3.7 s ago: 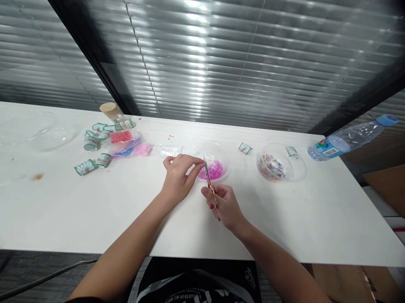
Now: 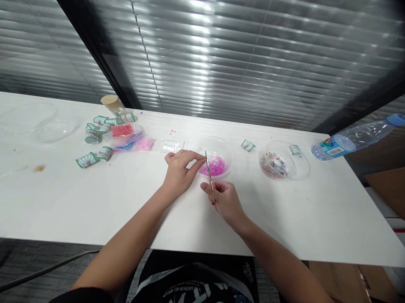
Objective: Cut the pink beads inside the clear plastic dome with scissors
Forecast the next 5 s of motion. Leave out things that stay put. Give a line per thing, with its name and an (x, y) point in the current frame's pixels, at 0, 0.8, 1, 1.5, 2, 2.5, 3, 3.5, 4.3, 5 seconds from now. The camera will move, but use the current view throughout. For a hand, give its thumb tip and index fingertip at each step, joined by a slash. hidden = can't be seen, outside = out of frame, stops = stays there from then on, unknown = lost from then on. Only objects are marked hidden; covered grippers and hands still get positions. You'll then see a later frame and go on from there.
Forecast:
rose-gold scissors: (210, 178) (215, 175) (213, 175) (211, 177) (211, 179) (265, 155) (263, 153) (255, 151) stops
small pink bead: (206, 159) (198, 153) (201, 154) hidden hidden hidden hidden hidden hidden hidden
left hand: (203, 159)/(204, 163) (195, 153)/(196, 156) (199, 156)/(200, 157) (198, 153)/(204, 147) (205, 159)/(206, 151) (204, 163)/(201, 152) (204, 160)/(200, 152) (216, 154)/(213, 157) (199, 154)/(203, 159) (205, 156)/(203, 157)
right hand: (201, 183)/(215, 199) (207, 179)/(218, 196) (205, 181)/(218, 198) (202, 186)/(218, 202) (201, 190)/(217, 205) (248, 161)/(250, 178) (251, 152)/(252, 166) (245, 152)/(245, 165) (244, 151)/(242, 165) (244, 150)/(241, 164)

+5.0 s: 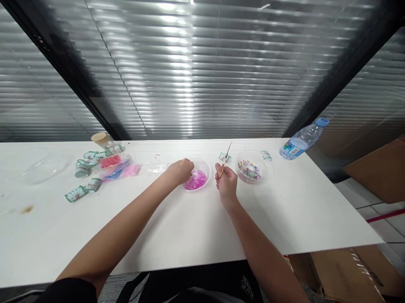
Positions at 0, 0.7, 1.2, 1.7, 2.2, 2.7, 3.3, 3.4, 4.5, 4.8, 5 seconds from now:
rose-gold scissors: (224, 162) (224, 162) (214, 167) (207, 173) (192, 192) stops
left hand: (189, 174)/(188, 175) (186, 171)/(189, 174) (181, 175)/(180, 179) (175, 175)/(177, 174) (177, 176)/(178, 174) (177, 176)/(180, 175) (178, 175)/(180, 175) (178, 174)/(180, 175) stops
right hand: (217, 163)/(219, 176) (216, 163)/(218, 176) (206, 171)/(214, 184) (198, 181)/(210, 192) (183, 201)/(198, 210) (183, 200)/(200, 209) stops

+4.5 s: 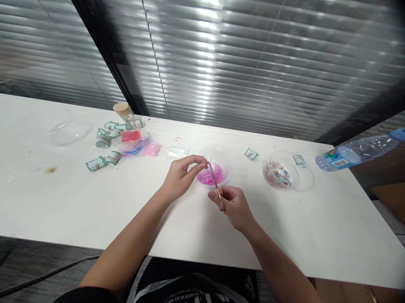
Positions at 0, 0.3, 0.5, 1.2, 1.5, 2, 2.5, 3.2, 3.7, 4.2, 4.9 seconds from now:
rose-gold scissors: (216, 185) (217, 184) (216, 185) (216, 185) (216, 185) (215, 184) (212, 187) (212, 187) (213, 185) (238, 178) (246, 183)
left hand: (205, 164)/(207, 166) (207, 166)/(206, 163) (207, 167)/(206, 166) (205, 166)/(205, 167) (205, 166)/(205, 167) (205, 167)/(206, 162) (200, 169)/(210, 168) (200, 170)/(208, 171) (199, 168)/(203, 167) (207, 179)/(212, 180) (212, 191)/(229, 184)
right hand: (209, 192)/(224, 206) (209, 191)/(224, 205) (208, 192)/(224, 206) (208, 192)/(223, 206) (207, 192)/(223, 206) (207, 193)/(223, 206) (205, 197)/(221, 208) (207, 196)/(223, 207) (211, 198)/(228, 208) (219, 187)/(229, 194) (218, 190)/(231, 194)

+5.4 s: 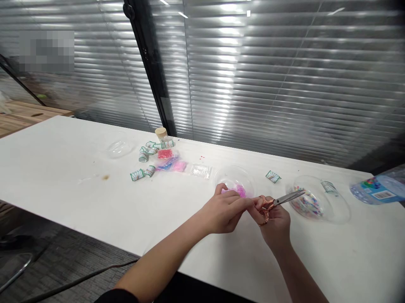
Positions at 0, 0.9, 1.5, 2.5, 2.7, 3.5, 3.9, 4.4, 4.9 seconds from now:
rose-gold scissors: (276, 203) (284, 192) (283, 192) (266, 191) (268, 189) (252, 195) (242, 201) stops
left hand: (239, 208)/(255, 205) (223, 178)/(226, 173) (228, 186)/(234, 185) (236, 196)/(243, 199) (233, 190)/(235, 192) (230, 183)/(232, 180) (230, 184)/(232, 183) (231, 185)/(233, 185) (231, 185)/(231, 182)
right hand: (246, 206)/(258, 212) (255, 196)/(262, 203) (254, 196)/(261, 203) (247, 198)/(252, 203) (248, 196)/(253, 202) (245, 203)/(251, 214) (234, 213)/(249, 220) stops

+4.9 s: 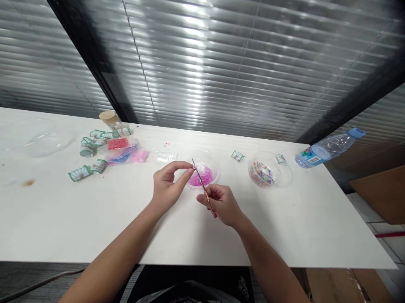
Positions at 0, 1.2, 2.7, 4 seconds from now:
rose-gold scissors: (203, 186) (202, 187) (202, 188) (235, 181)
small pink bead: (194, 168) (191, 170) hidden (205, 179)
left hand: (192, 171)/(191, 169) (192, 170)/(191, 175) (194, 167)/(194, 165) (204, 178)/(203, 176)
right hand: (196, 197)/(211, 204) (195, 199)/(213, 204) (194, 199)/(210, 207) (208, 188)/(218, 191)

